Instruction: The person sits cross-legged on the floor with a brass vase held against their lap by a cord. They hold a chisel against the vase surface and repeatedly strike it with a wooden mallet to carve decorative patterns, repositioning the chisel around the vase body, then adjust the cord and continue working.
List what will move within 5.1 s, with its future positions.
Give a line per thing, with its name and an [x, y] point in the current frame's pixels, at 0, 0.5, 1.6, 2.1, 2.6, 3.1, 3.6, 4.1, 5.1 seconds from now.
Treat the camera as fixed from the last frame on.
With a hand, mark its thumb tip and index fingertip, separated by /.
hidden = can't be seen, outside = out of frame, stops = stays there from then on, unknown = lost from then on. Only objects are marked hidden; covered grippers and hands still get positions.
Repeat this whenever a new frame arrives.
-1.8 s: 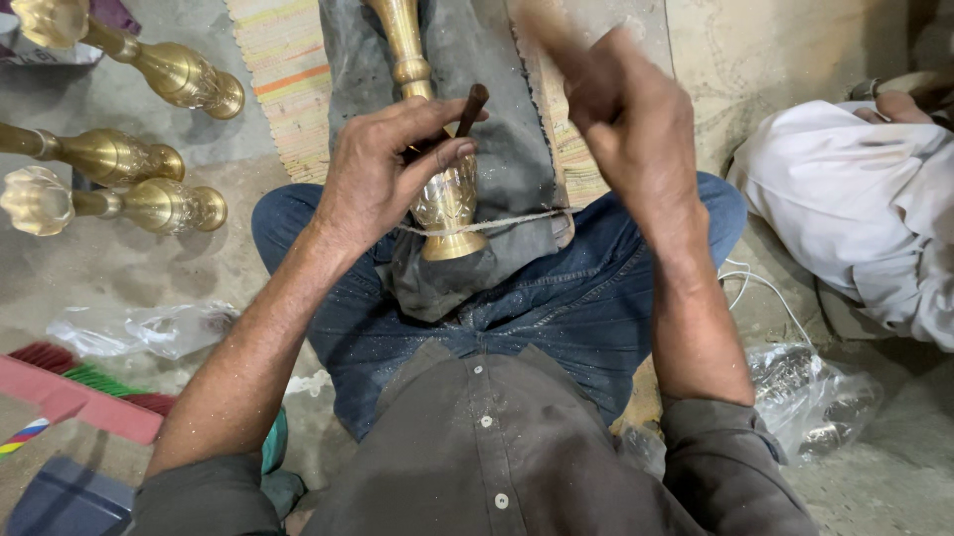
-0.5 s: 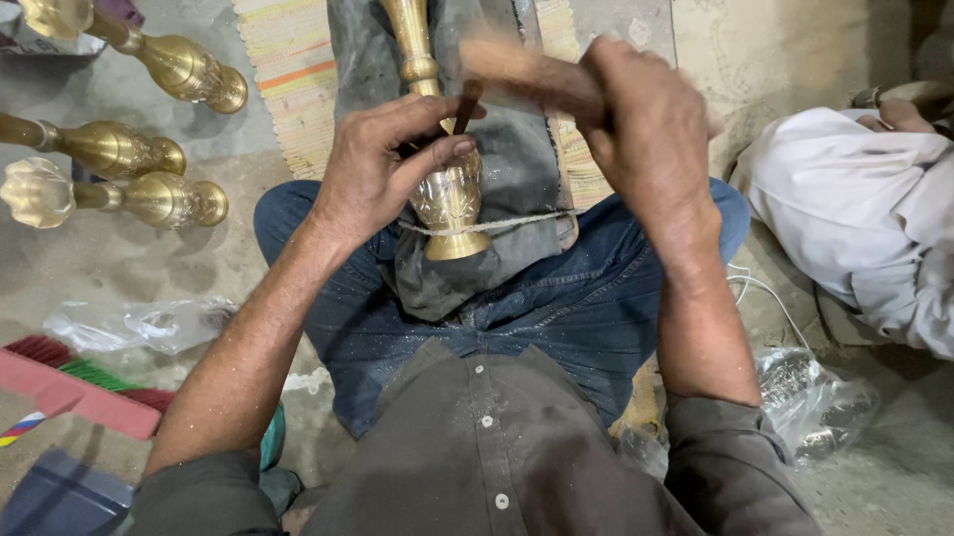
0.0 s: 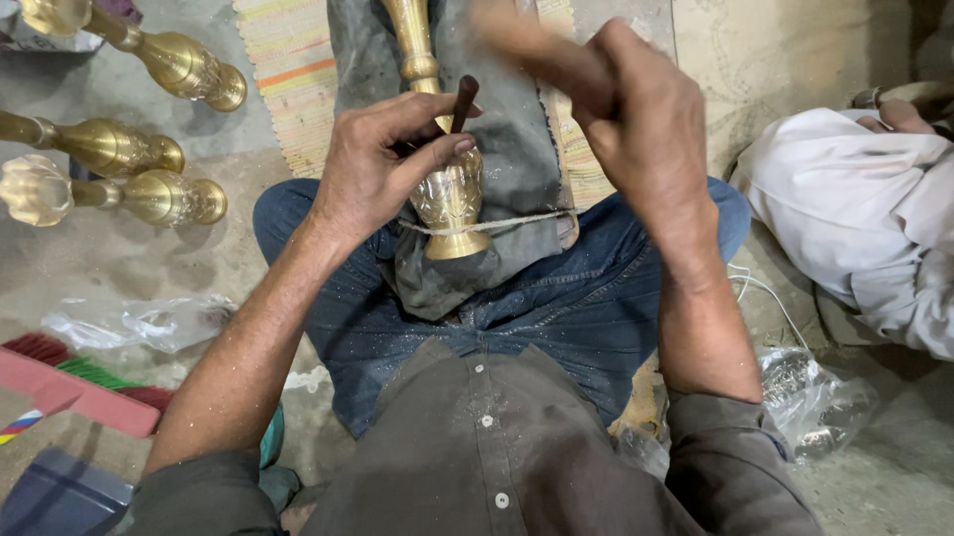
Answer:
wooden mallet stick: [563, 65] [542, 41] [594, 50] [556, 82] [554, 74] [557, 45] [532, 107] [492, 147] [518, 79]
dark metal chisel: [462, 110] [461, 113] [472, 112] [463, 110] [461, 111] [460, 112] [451, 131] [387, 87] [426, 150]
engraved brass vase: [437, 134] [437, 134] [437, 134] [437, 134] [437, 134] [437, 134] [437, 134] [429, 128] [391, 129]
left hand: [464, 147]/[465, 110] [461, 147]/[462, 112] [472, 153]/[478, 111] [465, 146]/[468, 106] [465, 148]/[467, 113] [458, 151]/[462, 114] [452, 152]/[447, 127] [399, 87]/[395, 65] [455, 169]/[430, 133]
right hand: [588, 103]/[601, 68] [579, 104]/[585, 83] [567, 91]/[609, 77] [579, 112]/[593, 84] [587, 100]/[598, 67] [580, 94]/[598, 56] [564, 120]/[570, 97] [455, 202]/[502, 141] [514, 135]/[539, 98]

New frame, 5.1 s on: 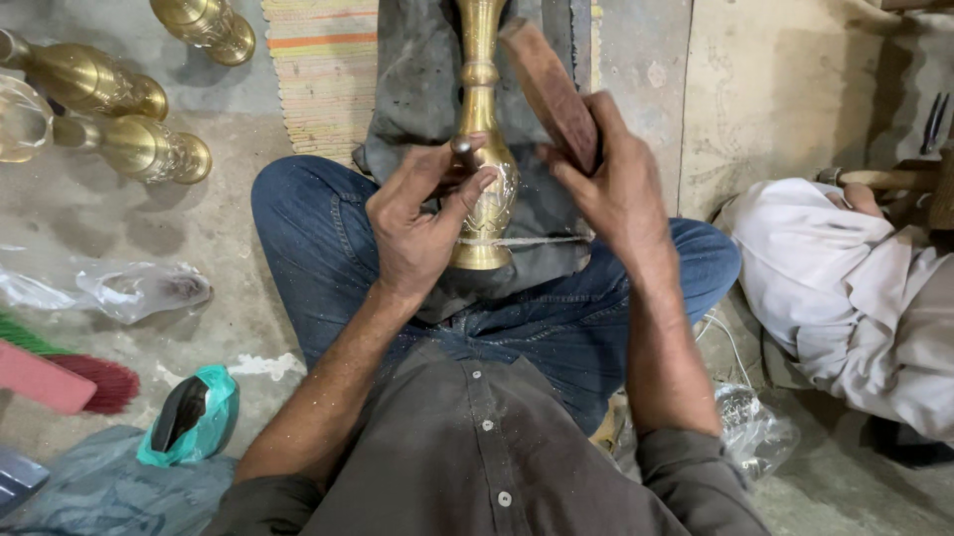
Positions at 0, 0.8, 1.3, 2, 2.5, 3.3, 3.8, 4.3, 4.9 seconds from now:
wooden mallet stick: [556, 101] [639, 105] [640, 114] [646, 114] [620, 88] [637, 116] [623, 110] [621, 114] [636, 116]
dark metal chisel: [464, 155] [477, 164] [474, 167] [467, 152] [480, 154] [476, 159] [474, 151] [480, 153] [484, 157]
left hand: [488, 179]/[472, 139] [493, 187]/[482, 162] [487, 182]/[471, 147] [486, 176]/[471, 138] [495, 184]/[488, 141] [492, 177]/[480, 142] [490, 179]/[481, 142] [494, 176]/[486, 140] [496, 175]/[488, 135]
right hand: [542, 154]/[571, 123] [638, 112]/[637, 89] [638, 122]/[651, 93] [651, 119]/[653, 103] [631, 111]/[648, 79] [635, 126]/[645, 100] [622, 125]/[640, 97] [616, 126]/[631, 90] [635, 115]/[643, 95]

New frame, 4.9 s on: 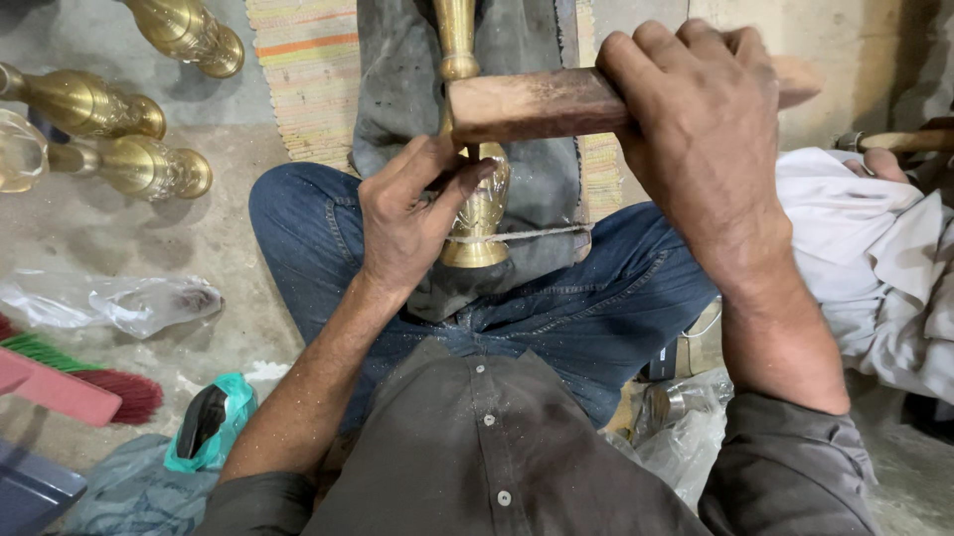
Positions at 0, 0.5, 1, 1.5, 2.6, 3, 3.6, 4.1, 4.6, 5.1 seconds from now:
wooden mallet stick: [626, 98] [594, 90] [615, 99] [622, 93] [595, 59] [590, 74] [630, 85] [588, 73] [584, 77] [622, 89]
dark metal chisel: [473, 152] [469, 140] [471, 146] [471, 148] [475, 135] [472, 131] [472, 142] [470, 135] [471, 138] [468, 143]
right hand: [626, 97]/[631, 76] [605, 111]/[626, 78] [607, 118]/[628, 78] [622, 103]/[634, 74] [616, 94]/[627, 54] [618, 105]/[631, 74] [629, 89]/[635, 66] [608, 97]/[622, 67] [603, 104]/[615, 67] [626, 93]/[628, 70]

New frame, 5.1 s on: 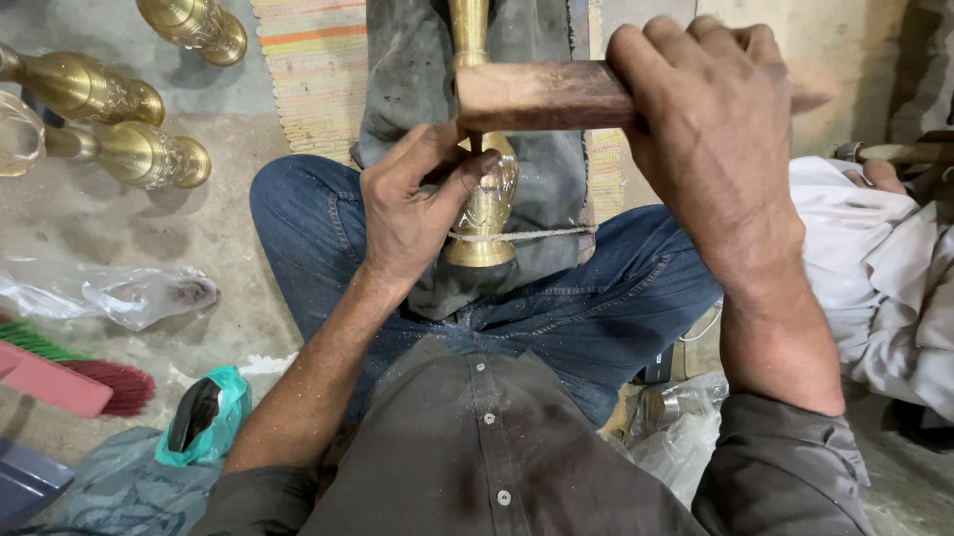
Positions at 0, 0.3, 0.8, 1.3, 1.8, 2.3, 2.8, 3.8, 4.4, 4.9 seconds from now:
wooden mallet stick: [634, 92] [625, 84] [614, 71] [598, 54] [633, 86] [614, 68] [598, 55] [631, 69] [634, 71] [601, 41]
dark metal chisel: [475, 141] [485, 143] [482, 129] [482, 125] [480, 133] [480, 123] [478, 125] [486, 124] [485, 122] [484, 115]
left hand: [489, 165]/[477, 126] [497, 168]/[488, 139] [496, 162]/[484, 135] [493, 161]/[486, 122] [496, 159]/[487, 118] [496, 163]/[486, 123] [492, 164]/[485, 125] [500, 156]/[493, 113] stops
right hand: [637, 96]/[641, 74] [631, 94]/[621, 59] [631, 87]/[634, 58] [638, 91]/[647, 55] [638, 77]/[640, 57] [633, 90]/[641, 57] [630, 92]/[637, 56] [642, 83]/[641, 62] [638, 85]/[644, 55] [641, 76]/[639, 33]

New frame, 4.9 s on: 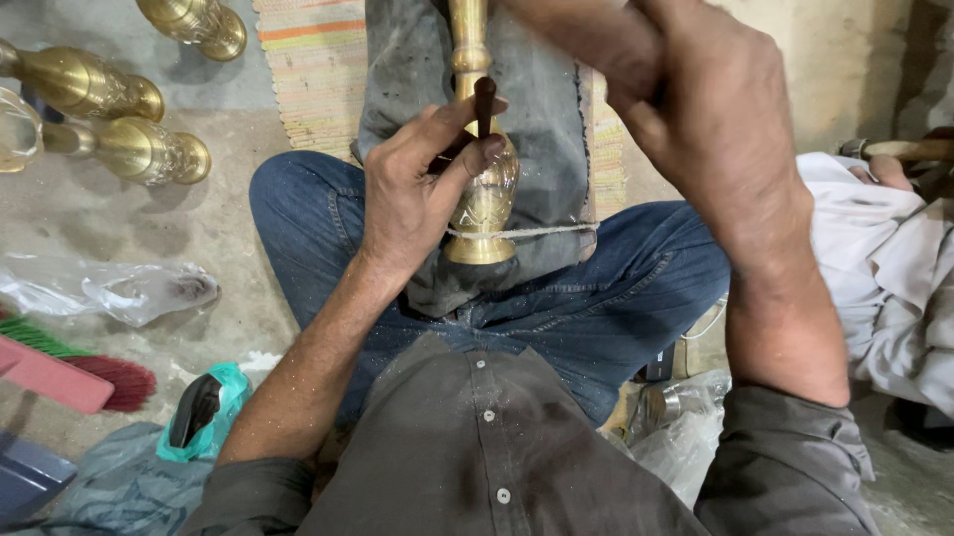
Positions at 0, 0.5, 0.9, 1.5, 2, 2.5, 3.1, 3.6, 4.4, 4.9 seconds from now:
wooden mallet stick: [604, 36] [631, 68] [626, 71] [630, 79] [614, 28] [632, 29] [612, 31] [600, 28] [622, 29] [605, 73]
dark metal chisel: [484, 110] [484, 117] [484, 121] [483, 124] [480, 107] [482, 104] [484, 103] [489, 105] [482, 106] [359, 104]
left hand: [499, 155]/[492, 112] [495, 155]/[494, 114] [493, 153]/[495, 113] [494, 153]/[491, 112] [494, 146]/[487, 106] [496, 147]/[487, 106] [496, 145]/[493, 109] [498, 149]/[493, 112] [490, 150]/[492, 118] [389, 117]/[382, 86]
right hand: [644, 71]/[642, 27] [633, 57]/[640, 31] [625, 65]/[635, 45] [623, 82]/[642, 59] [638, 63]/[639, 6] [611, 62]/[636, 21] [613, 77]/[625, 24] [612, 66]/[620, 26] [606, 63]/[628, 21] [587, 134]/[627, 112]

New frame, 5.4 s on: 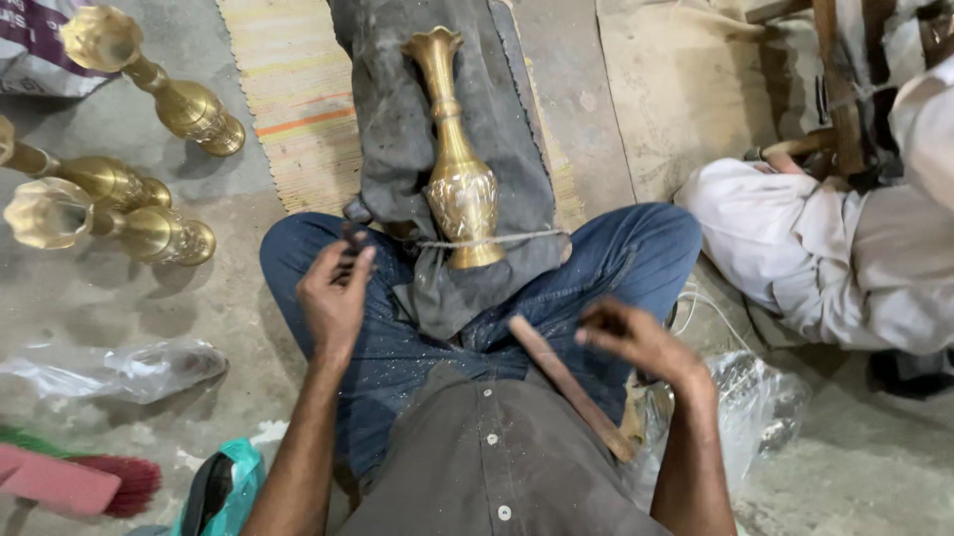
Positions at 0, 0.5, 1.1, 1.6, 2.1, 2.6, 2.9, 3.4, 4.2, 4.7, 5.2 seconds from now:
dark metal chisel: [350, 250] [382, 272] [389, 315] [387, 317] [388, 311] [378, 331] [414, 324] [412, 325] [397, 329] [391, 317] [397, 313]
grey cord: [504, 238] [511, 232] [524, 215] [534, 197] [524, 189] [530, 187] [549, 223] [551, 224] [528, 224] stops
left hand: [374, 234]/[363, 216] [409, 254]/[395, 230] [402, 308]/[391, 286] [395, 317]/[387, 294] [391, 318]/[385, 295] [383, 338]/[375, 317] [411, 337]/[403, 318] [412, 339]/[406, 319] [400, 340]/[393, 320] [393, 325]/[386, 305] [397, 323]/[389, 302]
right hand: [581, 340]/[582, 323] [559, 219]/[563, 184] [590, 173]/[607, 169] [591, 103]/[563, 123] [562, 165]/[579, 135] [577, 210]/[591, 199] [625, 287]/[641, 284] [569, 300]/[579, 302] [602, 215]/[600, 217] [580, 285]/[586, 270] [577, 227]/[575, 219]

